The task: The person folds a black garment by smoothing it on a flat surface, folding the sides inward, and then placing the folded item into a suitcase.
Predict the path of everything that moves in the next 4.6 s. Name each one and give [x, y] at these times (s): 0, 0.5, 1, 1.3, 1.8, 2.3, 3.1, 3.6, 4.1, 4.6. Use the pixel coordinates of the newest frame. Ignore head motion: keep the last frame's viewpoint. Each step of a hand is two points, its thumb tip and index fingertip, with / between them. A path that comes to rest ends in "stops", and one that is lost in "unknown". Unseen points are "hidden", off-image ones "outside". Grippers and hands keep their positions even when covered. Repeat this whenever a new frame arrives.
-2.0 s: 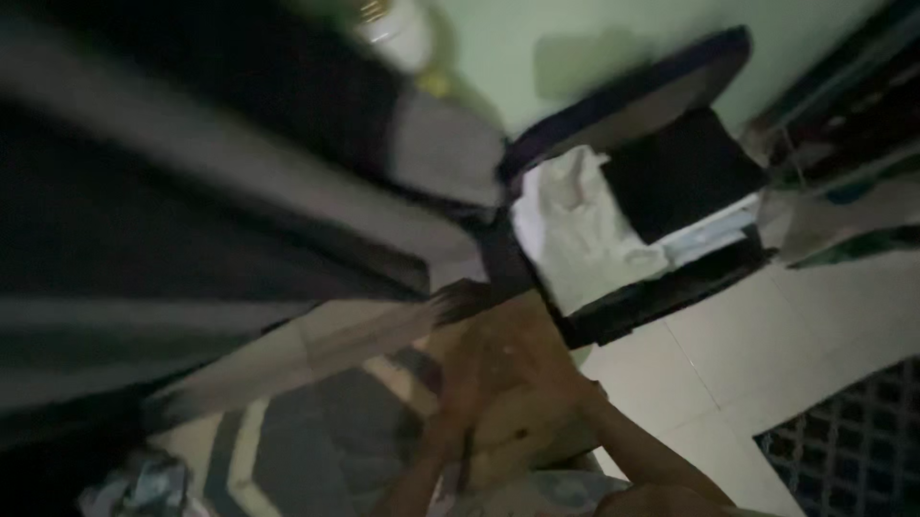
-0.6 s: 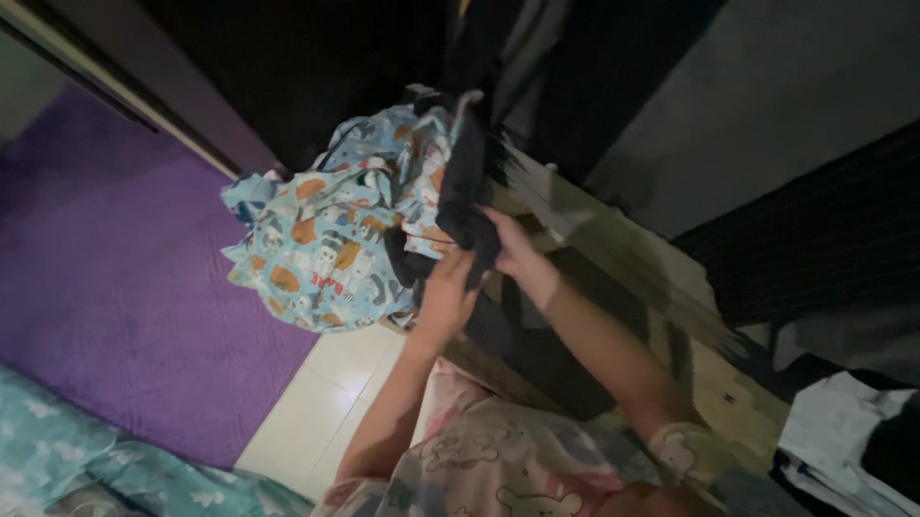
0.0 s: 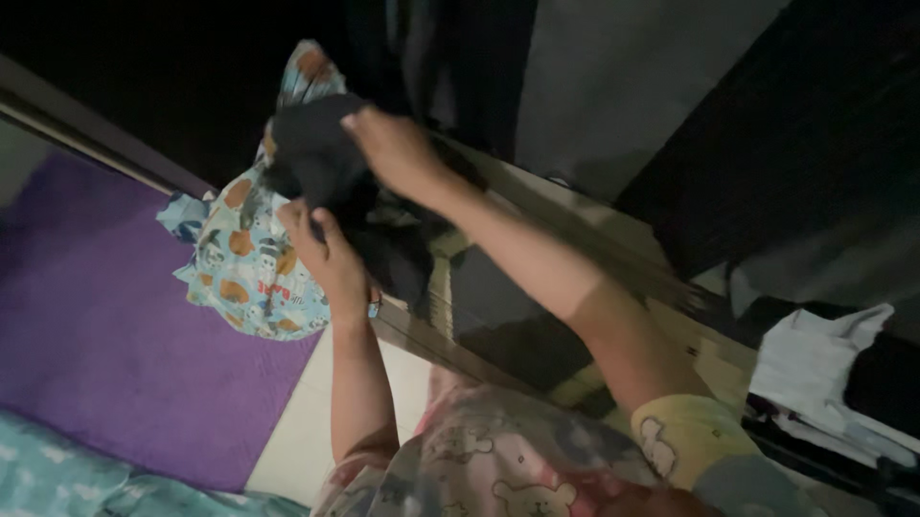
black garment: [338, 172] [512, 136] [524, 214] [525, 192] [512, 156] [528, 122] [544, 173] [512, 128] [511, 179] [503, 254]
left hand: [326, 211]/[321, 206] [425, 193]/[419, 167] [451, 280]/[472, 266] [454, 262]/[487, 244] [374, 105]/[385, 87] [383, 36]/[368, 20] [441, 88]/[453, 110] [336, 89]/[358, 79] [400, 183]/[373, 157] [468, 190]/[464, 158]
right hand: [356, 125]/[375, 144] [603, 119]/[608, 144] [544, 278]/[548, 241] [519, 248]/[510, 213] [689, 134]/[688, 124] [750, 83]/[739, 75] [713, 155]/[706, 170] outside [540, 287]/[552, 242] [611, 281]/[633, 258]

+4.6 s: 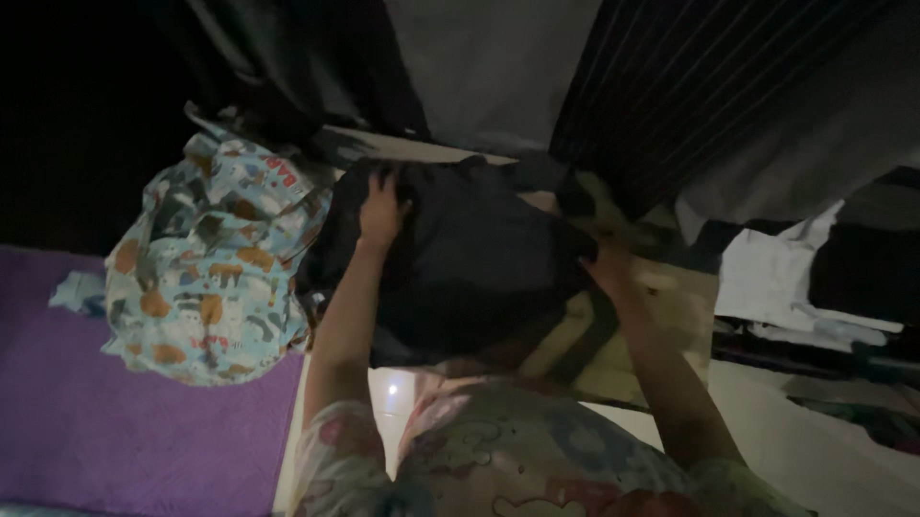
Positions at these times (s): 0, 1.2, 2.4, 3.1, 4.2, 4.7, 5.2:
black garment: [460, 258] [443, 247] [443, 228] [456, 273] [487, 278] [484, 281] [502, 271]
left hand: [407, 203]/[393, 170] [370, 325]/[347, 318] [327, 282]/[333, 276] [327, 384]/[307, 384] [343, 164]/[335, 160] [438, 176]/[440, 148] [453, 173]/[437, 162]
right hand: [576, 258]/[592, 229] [521, 284]/[524, 275] [516, 231]/[519, 223] [625, 299]/[624, 283] [631, 196]/[641, 188] [490, 255]/[488, 226] [575, 219]/[590, 193]

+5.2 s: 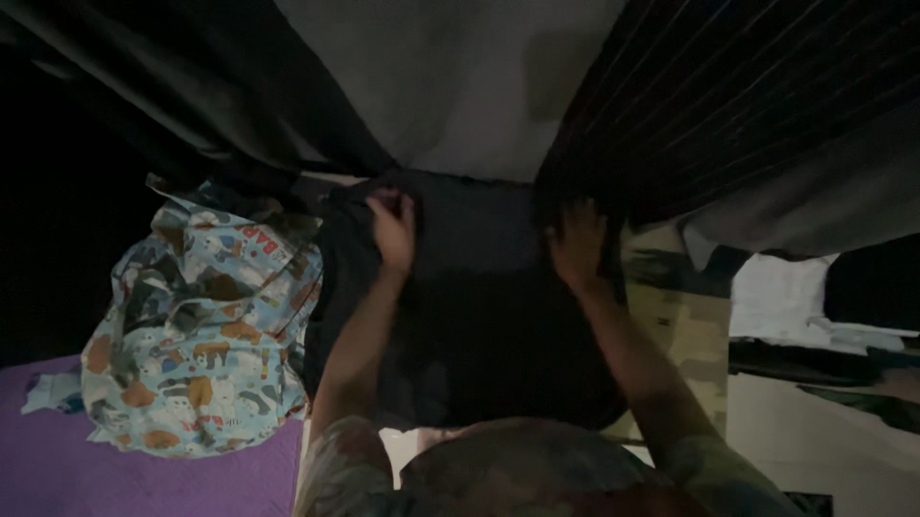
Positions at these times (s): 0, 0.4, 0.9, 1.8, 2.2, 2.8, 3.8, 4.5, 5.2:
black garment: [474, 294] [466, 306] [462, 298] [442, 301] [451, 305] [471, 300] [468, 277] [467, 422] [471, 291]
left hand: [414, 204]/[398, 194] [402, 242]/[390, 213] [450, 328]/[447, 299] [378, 349]/[365, 324] [350, 374]/[331, 350] [351, 406]/[314, 403] [297, 344]/[311, 329] [303, 296]/[285, 275] [410, 338]/[394, 322]
right hand: [541, 235]/[554, 208] [529, 238]/[542, 207] [498, 320]/[498, 290] [561, 345]/[572, 316] [572, 365]/[585, 335] [620, 345]/[615, 332] [631, 299]/[628, 284] [724, 285]/[740, 258] [583, 233]/[601, 217]

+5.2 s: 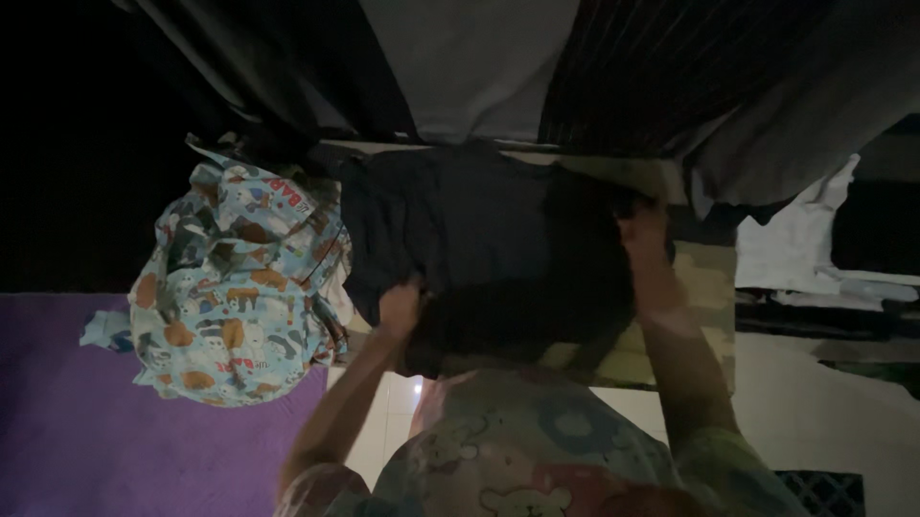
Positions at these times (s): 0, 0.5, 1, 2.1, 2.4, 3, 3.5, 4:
black garment: [496, 251] [495, 244] [493, 245] [500, 241] [500, 251] [501, 253] [485, 255] [477, 267]
left hand: [434, 296]/[419, 280] [349, 171]/[350, 158] [399, 345]/[381, 329] [376, 271]/[372, 269] [376, 380]/[369, 341] [370, 379]/[359, 370] [358, 284]/[345, 279] [304, 310]/[290, 298]
right hand: [613, 193]/[634, 177] [640, 173]/[648, 163] [524, 278]/[528, 249] [526, 273]/[528, 245] [528, 273]/[531, 245] [538, 275]/[542, 244] [616, 279]/[628, 261] [652, 334]/[650, 319]

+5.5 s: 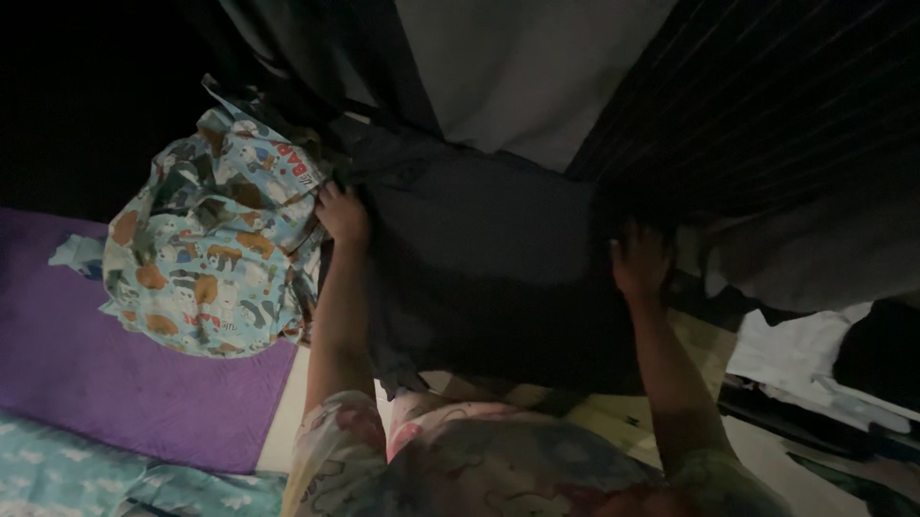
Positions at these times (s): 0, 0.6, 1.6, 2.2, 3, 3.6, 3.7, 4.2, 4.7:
black garment: [496, 266] [505, 265] [501, 269] [498, 274] [498, 277] [504, 277] [504, 280] [522, 270] [504, 250]
left hand: [356, 190]/[346, 182] [389, 179]/[377, 160] [465, 309]/[463, 276] [352, 293]/[323, 270] [320, 315]/[300, 310] [429, 240]/[413, 209] [416, 229]/[398, 199] [603, 223]/[610, 205] [663, 206]/[663, 204]
right hand: [612, 238]/[633, 215] [565, 235]/[578, 206] [548, 313]/[560, 287] [625, 342]/[662, 326] [639, 359]/[648, 353] [610, 271]/[627, 246] [632, 262]/[653, 240] [662, 238]/[679, 225] [630, 333]/[666, 321]

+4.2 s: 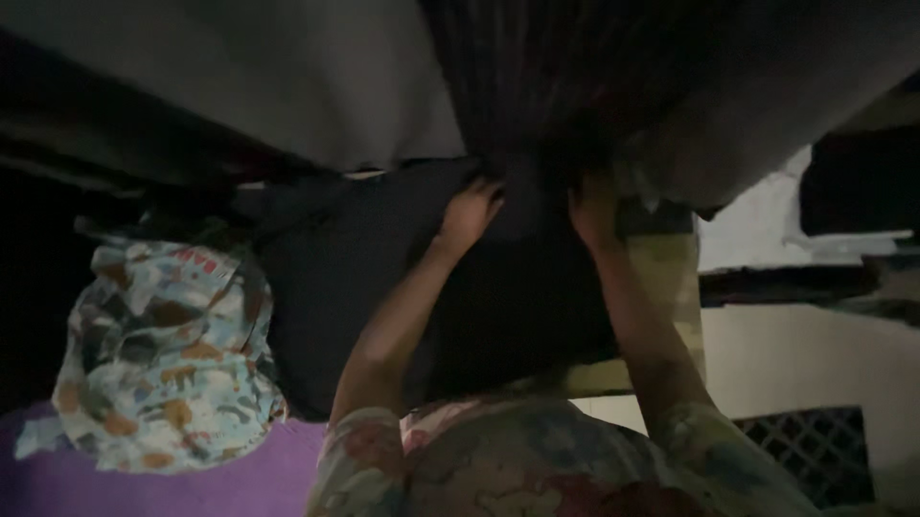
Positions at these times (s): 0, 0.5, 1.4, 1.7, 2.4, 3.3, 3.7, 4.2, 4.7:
black garment: [446, 280] [425, 266] [435, 286] [433, 284] [430, 288] [393, 266] [361, 433] [427, 289] [432, 291]
left hand: [498, 205]/[499, 184] [557, 157]/[558, 154] [477, 205]/[466, 186] [455, 203]/[430, 167] [316, 358]/[272, 347] [221, 371]/[220, 367] outside [343, 307]/[290, 286] [270, 250]/[269, 246]
right hand: [565, 192]/[577, 171] [576, 293]/[606, 266] [504, 214]/[503, 192] [521, 173]/[529, 157] [570, 290]/[597, 257] [625, 186]/[625, 180] [773, 228]/[741, 238] [565, 156]/[552, 152] [555, 171]/[549, 168]

